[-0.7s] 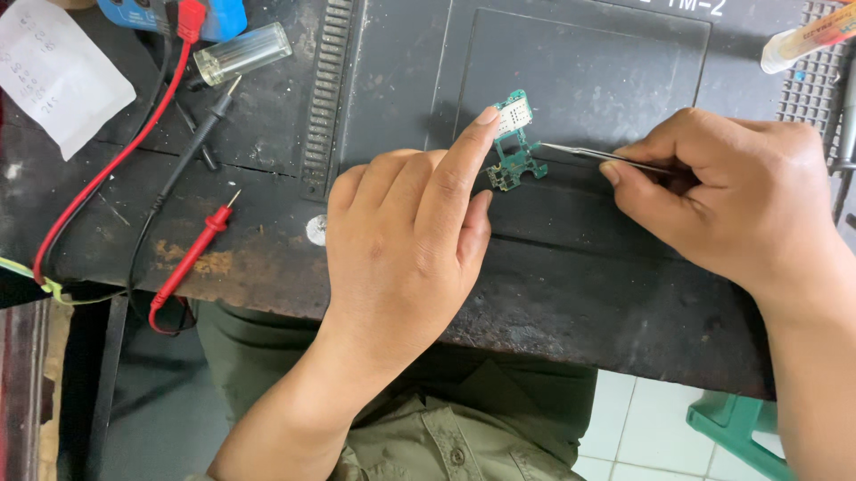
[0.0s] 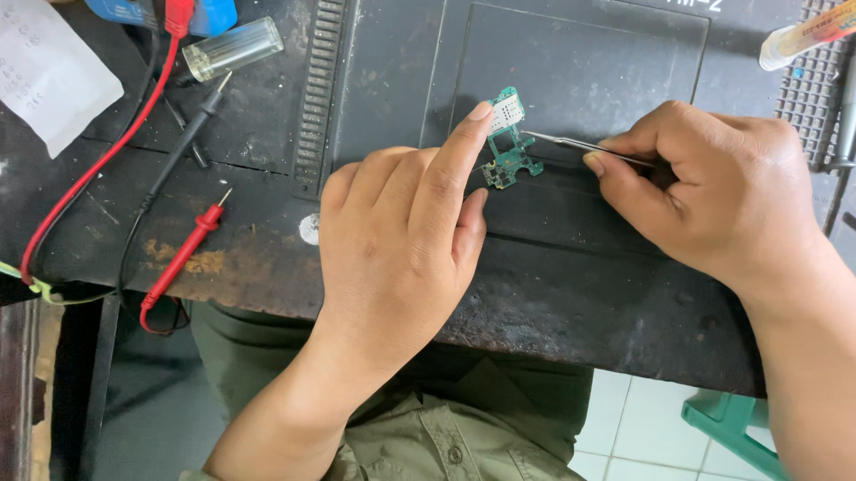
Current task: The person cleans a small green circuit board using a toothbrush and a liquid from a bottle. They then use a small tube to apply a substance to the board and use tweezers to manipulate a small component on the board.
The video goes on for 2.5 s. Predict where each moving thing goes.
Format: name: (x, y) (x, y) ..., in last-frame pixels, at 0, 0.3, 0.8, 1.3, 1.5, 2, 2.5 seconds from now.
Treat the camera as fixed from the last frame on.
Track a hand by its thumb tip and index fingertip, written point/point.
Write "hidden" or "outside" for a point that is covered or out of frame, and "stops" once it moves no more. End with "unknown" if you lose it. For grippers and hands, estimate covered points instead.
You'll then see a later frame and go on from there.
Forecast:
metal tweezers: (588, 147) (585, 144) (595, 126) (601, 108) (593, 111) (596, 125) (601, 116)
right hand: (602, 156)/(623, 151) (600, 154)/(621, 150) (616, 140)/(634, 139) (633, 129)/(640, 117) (626, 128)/(636, 117) (623, 139)/(635, 131) (632, 134)/(645, 124)

